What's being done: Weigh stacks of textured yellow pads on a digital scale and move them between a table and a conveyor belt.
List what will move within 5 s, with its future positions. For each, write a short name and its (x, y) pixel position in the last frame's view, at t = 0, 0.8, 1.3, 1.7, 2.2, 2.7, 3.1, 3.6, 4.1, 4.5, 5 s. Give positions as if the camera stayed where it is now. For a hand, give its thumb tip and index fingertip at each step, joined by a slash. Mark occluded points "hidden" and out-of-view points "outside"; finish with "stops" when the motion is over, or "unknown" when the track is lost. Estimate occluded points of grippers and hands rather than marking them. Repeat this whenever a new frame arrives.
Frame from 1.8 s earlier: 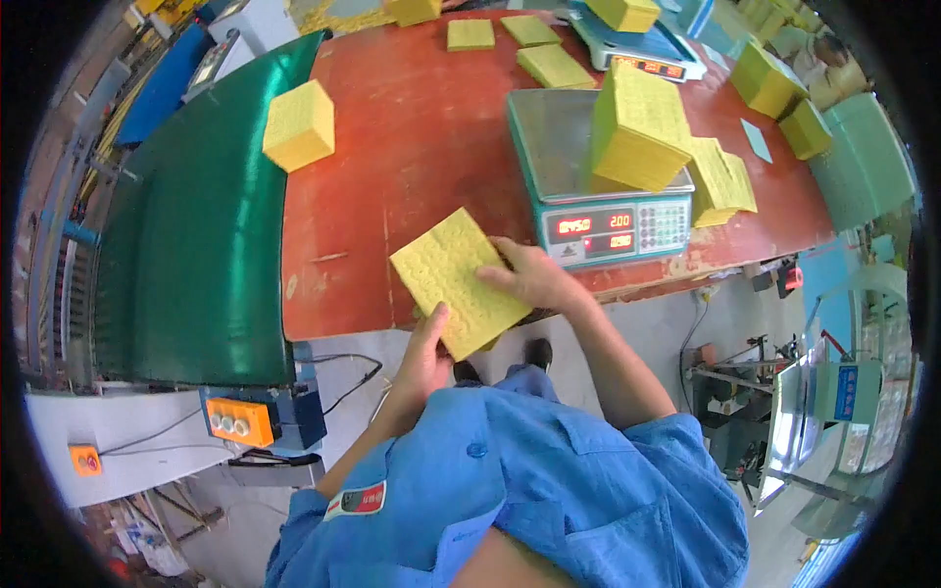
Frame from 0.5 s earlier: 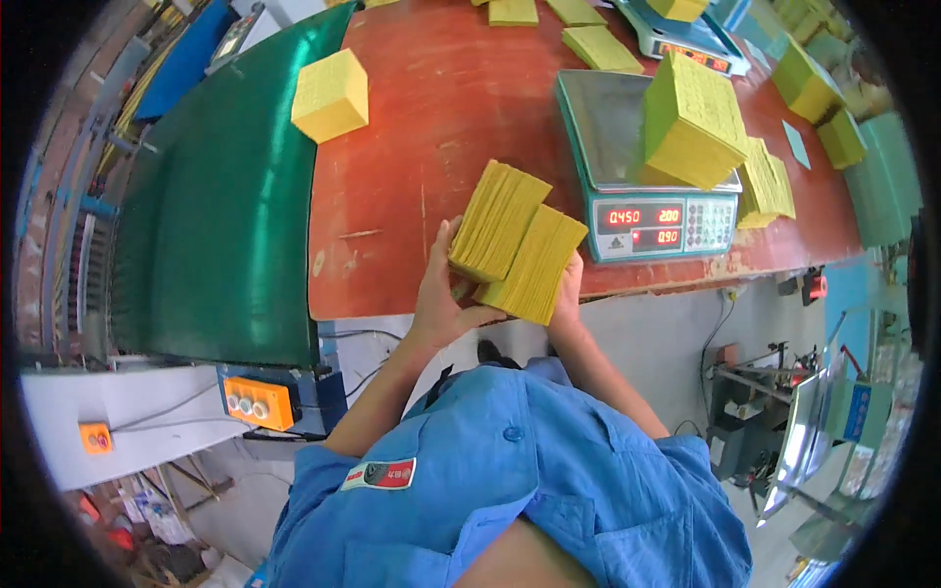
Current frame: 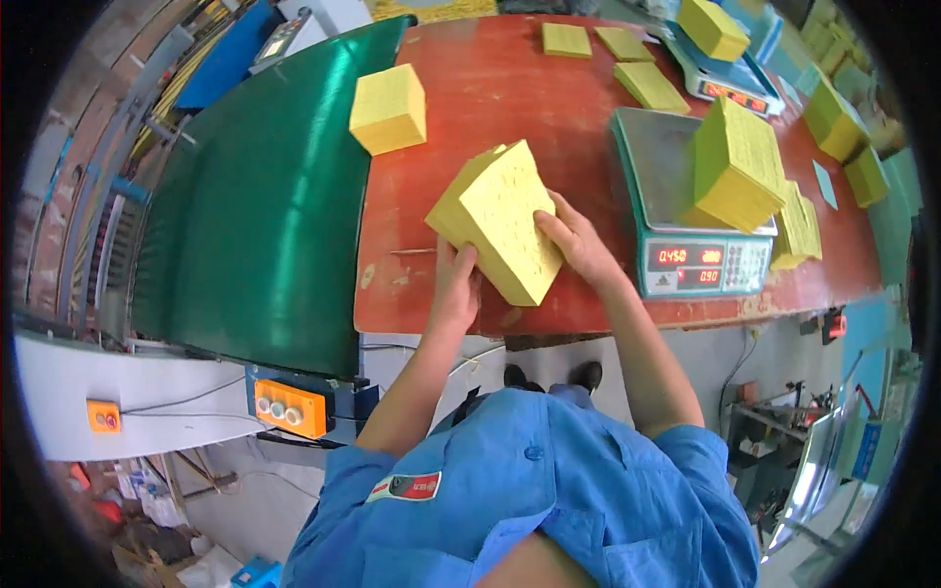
thick stack of yellow pads: (497, 220) (519, 270) (562, 285) (547, 265) (544, 232) (524, 236) (556, 269) (751, 165) (760, 111) stops
left hand: (465, 241)/(464, 213) (487, 270)/(489, 255) (501, 281)/(513, 269) (489, 274)/(489, 257) (498, 271)/(489, 232) (493, 245)/(471, 201) (510, 256)/(494, 222) (677, 147)/(677, 150) (752, 81)/(728, 93) (749, 77)/(726, 93) (728, 83)/(708, 97)
right hand: (540, 213)/(537, 192) (565, 346)/(551, 352) (597, 297)/(603, 281) (583, 272)/(591, 261) (580, 287)/(591, 232) (568, 288)/(562, 230) (574, 310)/(536, 266) (769, 226)/(741, 193) (779, 144)/(764, 130) (781, 144)/(765, 129) (775, 159)/(763, 145)

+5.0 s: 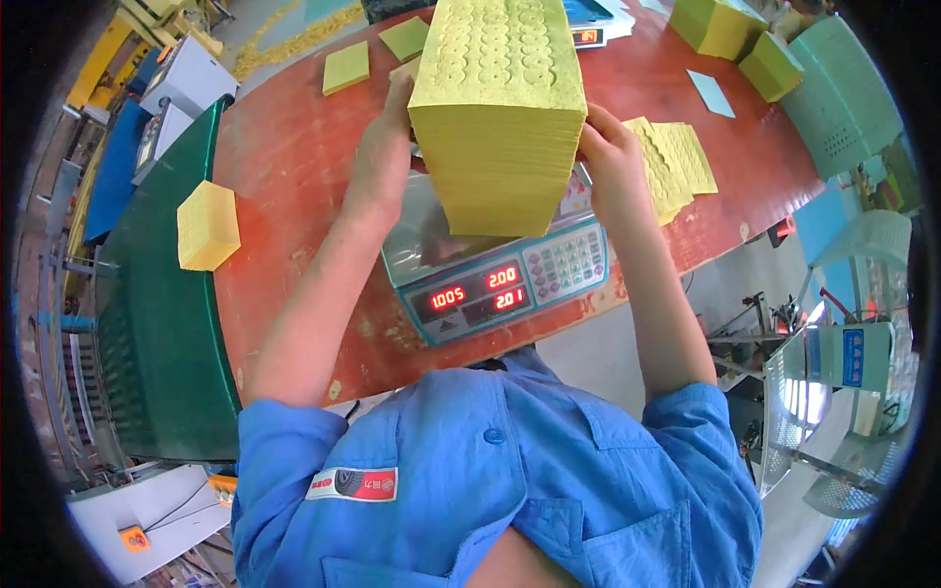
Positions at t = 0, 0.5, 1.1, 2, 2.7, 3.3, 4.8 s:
thick stack of yellow pads: (497, 85) (460, 62) (465, 57) (466, 68) (466, 68) (460, 96) (752, 151)
thick stack of yellow pads: (500, 194) (490, 161) (491, 153) (502, 160) (502, 160) (482, 195) hidden
left hand: (418, 78)/(439, 90) (402, 102)/(435, 92) (388, 141)/(399, 123) (398, 322)/(403, 295) (341, 38)/(369, 37) (406, 149)/(418, 137) (749, 155)/(740, 155)
right hand: (568, 121)/(556, 105) (540, 72)/(503, 81) (595, 189)/(564, 172) (610, 274)/(587, 275) (608, 235)/(583, 230) (547, 142)/(527, 116) (755, 206)/(734, 195)

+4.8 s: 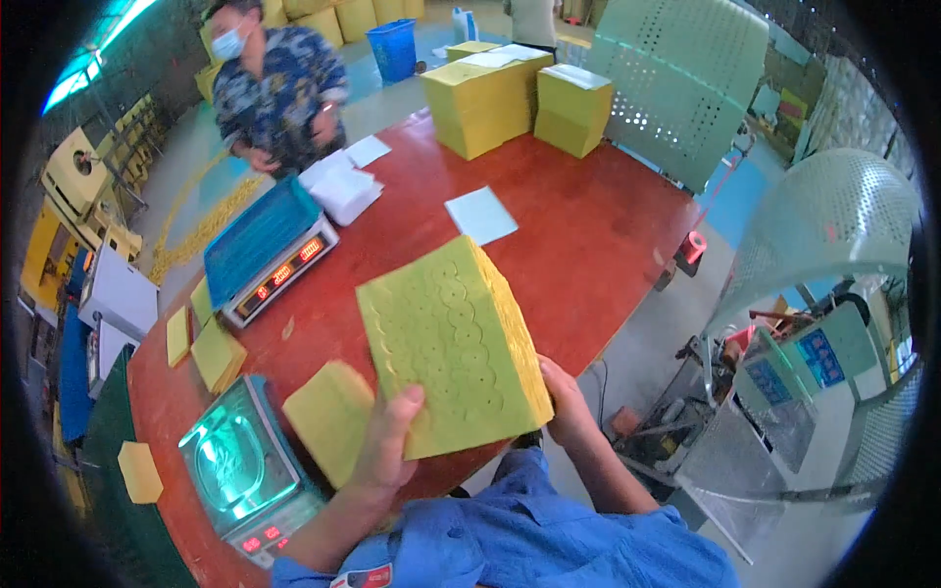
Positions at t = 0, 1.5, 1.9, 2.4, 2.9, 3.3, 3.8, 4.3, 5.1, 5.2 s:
thick stack of yellow pads: (448, 345) (547, 105) (551, 113) stops
thick stack of yellow pads: hidden (574, 151) (547, 150) stops
neat block of yellow pads: (140, 472) (140, 472) (140, 472) (140, 472) (140, 472) (150, 470) (191, 482) (220, 543) stops
loose stack of yellow pads: (332, 419) (332, 419) (332, 419) (332, 419) (332, 419) (332, 419) (332, 419) (332, 419) (415, 470) (424, 477)
left hand: (405, 387)/(431, 363) (572, 137)/(575, 102) (539, 321)/(529, 290) (346, 425)/(323, 430) (207, 495)/(188, 480) (134, 486)/(130, 491) (182, 497)/(169, 473) (189, 533)/(171, 498) (396, 485)/(376, 454) (404, 492)/(380, 459)
right hand: (543, 363)/(520, 353) (571, 180)/(573, 180) (572, 190)/(567, 191) (430, 398)/(411, 384) (321, 550)/(309, 546) (316, 585)/(306, 579) (317, 587)/(307, 582) (381, 532)/(367, 526) (478, 471)/(466, 472) (474, 472)/(459, 475)

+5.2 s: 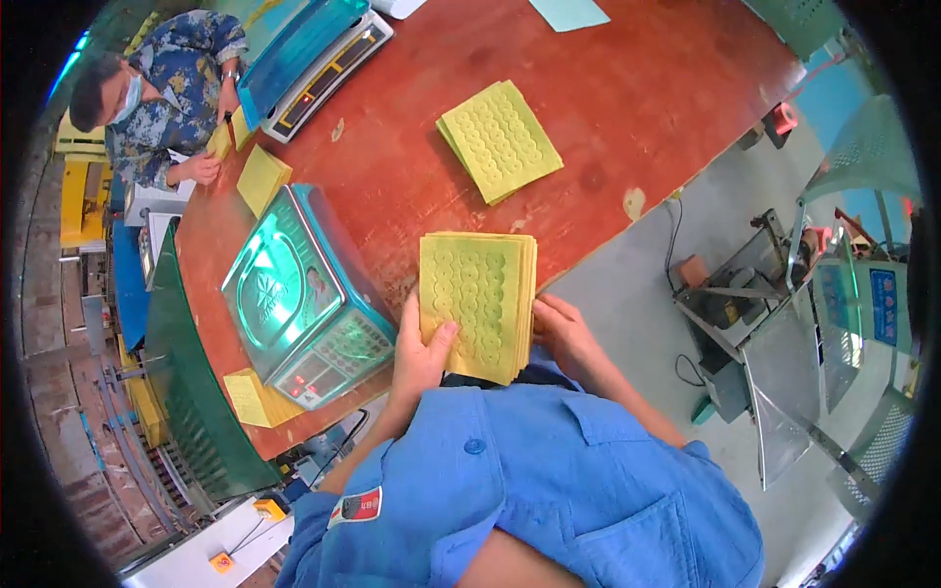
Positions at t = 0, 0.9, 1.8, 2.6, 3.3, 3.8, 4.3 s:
loose stack of yellow pads: (476, 306) (462, 287) (427, 248) (428, 266) (405, 258) (391, 218) (391, 206)
left hand: (452, 324)/(428, 283) (438, 307)/(439, 276) (449, 310)/(402, 267) (436, 285)/(396, 252) (417, 301)/(393, 267) (381, 267)/(383, 250) (444, 259)/(421, 232)
right hand: (534, 305)/(517, 307) (485, 294)/(497, 247) (456, 313)/(454, 222) (450, 307)/(443, 246) (437, 279)/(425, 218) (450, 214)/(439, 211) (516, 204)/(510, 199)

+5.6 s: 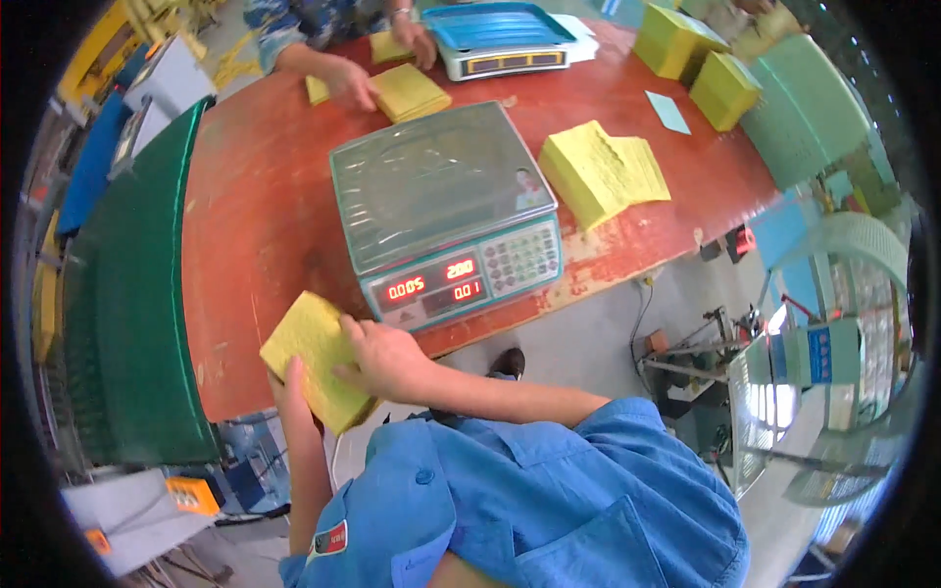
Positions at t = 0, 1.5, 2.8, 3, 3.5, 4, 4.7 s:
neat block of yellow pads: (321, 360) (484, 196) (428, 151) stops
thin yellow textured pad: hidden hidden hidden hidden (622, 204) (586, 138) (436, 125)
left hand: (296, 360)/(286, 342) (416, 217)/(419, 179) (616, 213)/(617, 191) (612, 213)/(614, 197) (635, 253)/(636, 238) (554, 176)/(557, 193) (390, 145)/(387, 163)
right hand: (341, 370)/(351, 315) (559, 186)/(533, 161) (656, 192)/(654, 178) (658, 199)/(654, 187) (657, 217)/(643, 215) (635, 158)/(619, 154) (482, 116)/(487, 132)

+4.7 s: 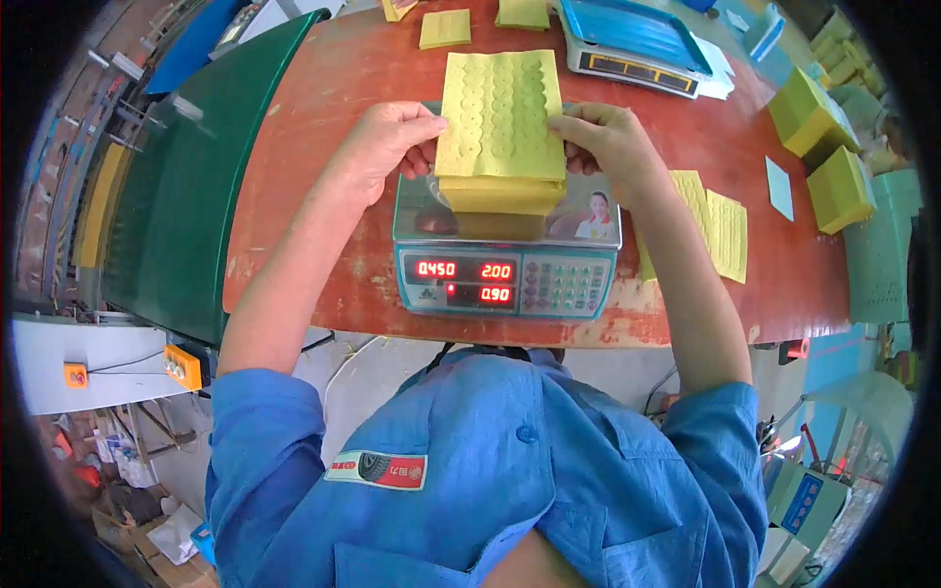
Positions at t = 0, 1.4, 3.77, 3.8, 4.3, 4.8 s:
loose stack of yellow pads: (676, 218) (676, 218) (691, 308) (691, 306) (642, 174) (512, 82)
thin yellow textured pad: (500, 115) (697, 204) hidden hidden hidden hidden
left hand: (444, 123)/(437, 140) (666, 215)/(664, 227) (661, 315)/(661, 285) (663, 315)/(664, 283) (608, 129)/(574, 104) (440, 59)/(463, 61)
right hand: (552, 121)/(556, 139) (725, 212)/(721, 211) (710, 312)/(701, 293) (711, 314)/(701, 295) (710, 171)/(652, 135) (579, 58)/(532, 58)

